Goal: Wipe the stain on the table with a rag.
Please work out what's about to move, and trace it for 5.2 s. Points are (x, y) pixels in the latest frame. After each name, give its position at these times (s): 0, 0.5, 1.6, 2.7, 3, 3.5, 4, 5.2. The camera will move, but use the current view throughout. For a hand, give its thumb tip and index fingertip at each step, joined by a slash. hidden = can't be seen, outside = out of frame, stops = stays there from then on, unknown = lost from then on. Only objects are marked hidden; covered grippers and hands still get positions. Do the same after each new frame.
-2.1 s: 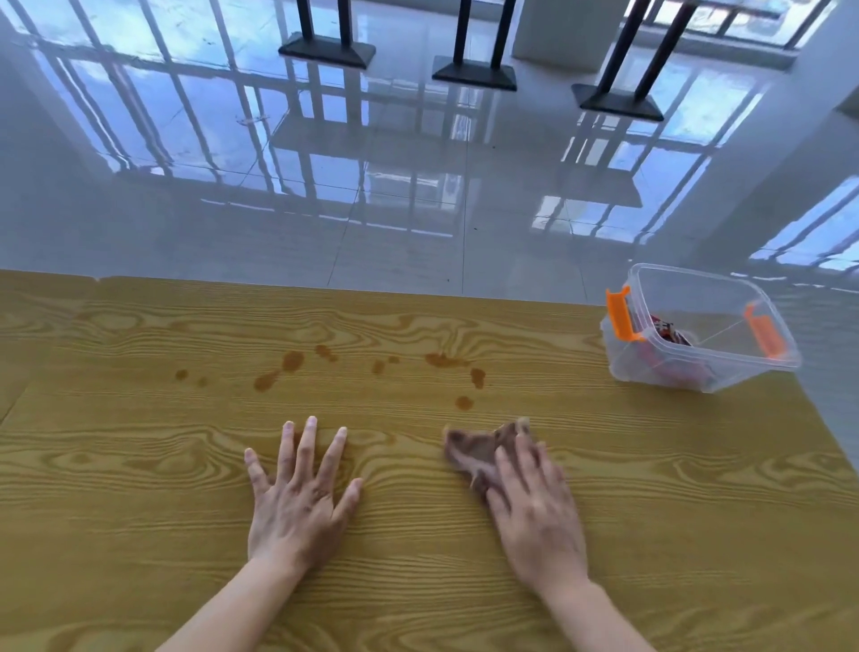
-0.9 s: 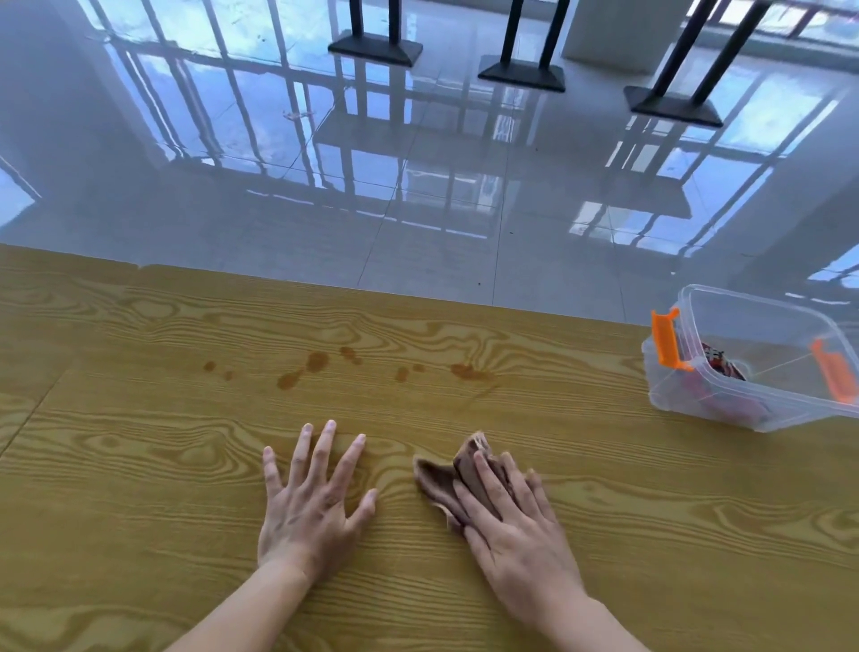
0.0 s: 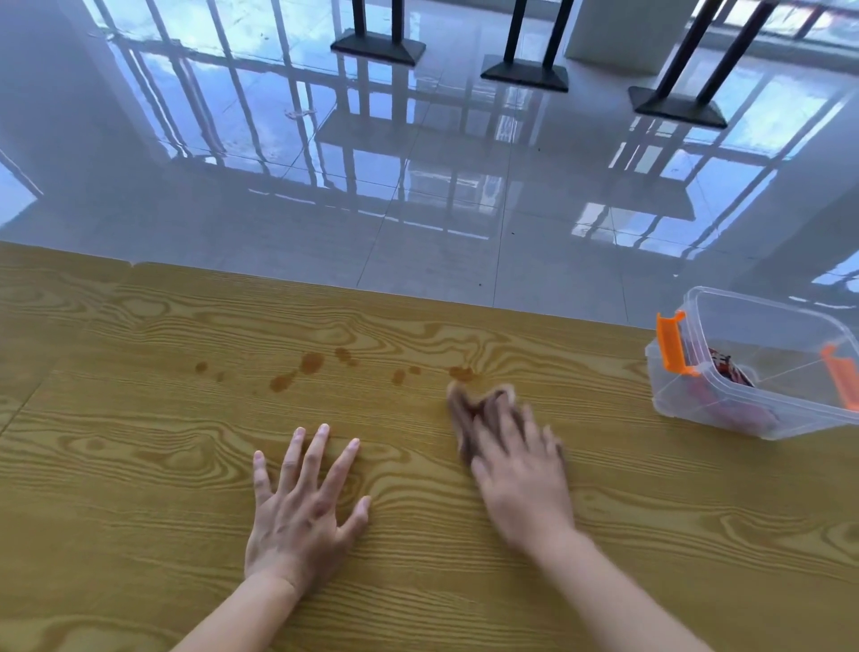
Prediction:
brown rag: (489, 418) (445, 485) (468, 394) (392, 377) (411, 369) (392, 331) (379, 321) (349, 409)
left hand: (366, 501)/(352, 444) (366, 504)/(353, 446) (368, 505)/(353, 446) (246, 460)/(223, 416) (250, 458)/(225, 412) (251, 458)/(225, 414) stops
right hand: (475, 454)/(479, 406) (448, 536)/(439, 476) (463, 421)/(469, 377) (373, 409)/(380, 370) (404, 392)/(414, 356) (377, 345)/(392, 317) (367, 336)/(374, 307) (347, 453)/(339, 405)

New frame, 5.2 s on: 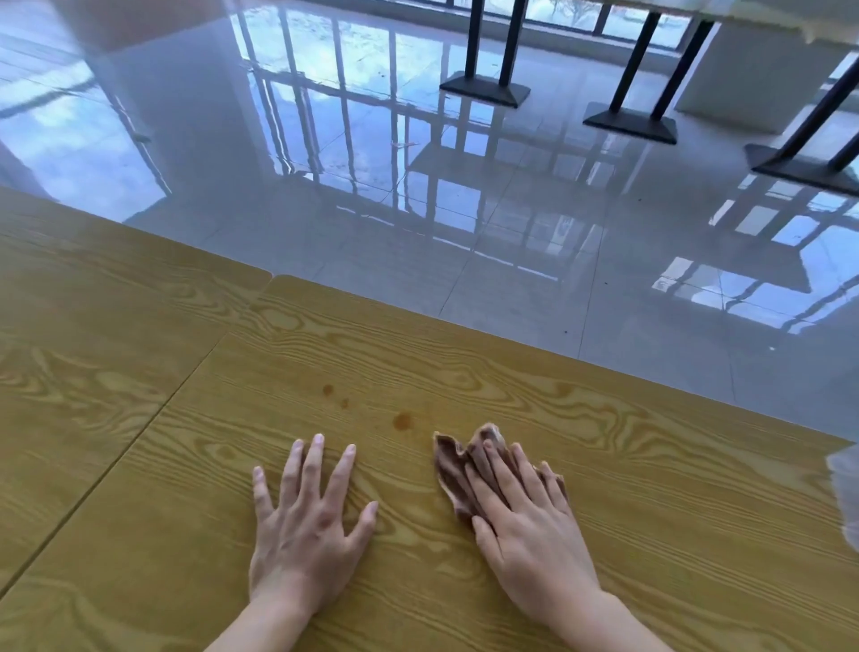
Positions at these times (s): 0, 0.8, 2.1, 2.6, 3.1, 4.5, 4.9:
brown rag: (479, 469) (423, 405) (387, 364) (371, 345) (409, 330) (272, 490) (314, 503)
left hand: (371, 507)/(348, 452) (355, 494)/(347, 455) (271, 494)/(252, 450) (261, 493)/(246, 452) (249, 492)/(235, 454) (227, 494)/(230, 446) (300, 541)/(307, 481)
right hand: (474, 520)/(468, 462) (411, 439)/(408, 394) (371, 382)/(381, 345) (355, 360)/(366, 324) (388, 345)/(399, 318) (275, 528)/(252, 488) (325, 555)/(343, 488)

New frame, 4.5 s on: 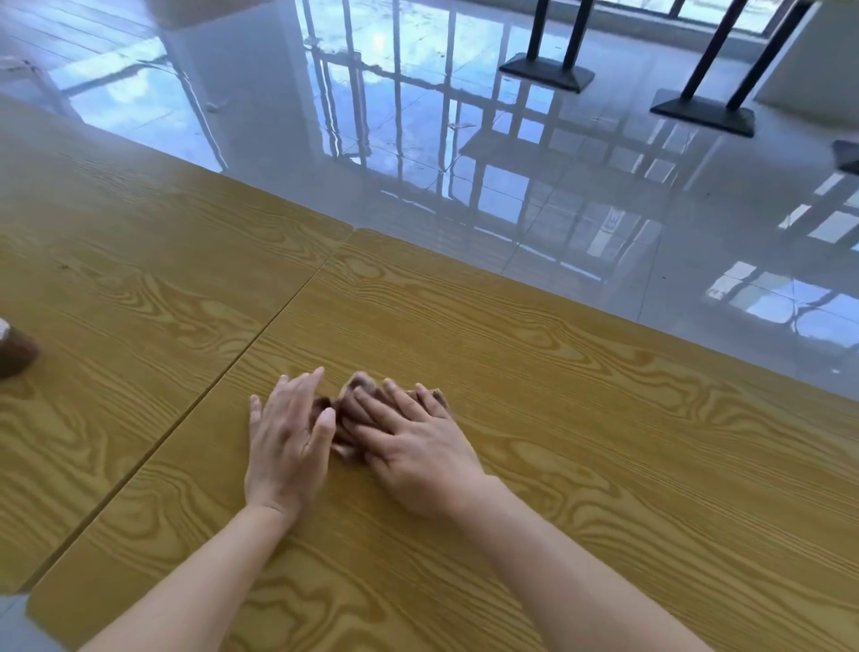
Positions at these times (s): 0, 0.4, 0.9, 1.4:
brown rag: (362, 414) (400, 431) (359, 354) (347, 295)
left hand: (324, 412)/(323, 372) (389, 461)/(396, 409) (329, 375)/(345, 340) (318, 308)/(334, 284)
right hand: (366, 448)/(344, 411) (407, 480)/(425, 422) (378, 383)/(374, 346) (365, 313)/(362, 284)

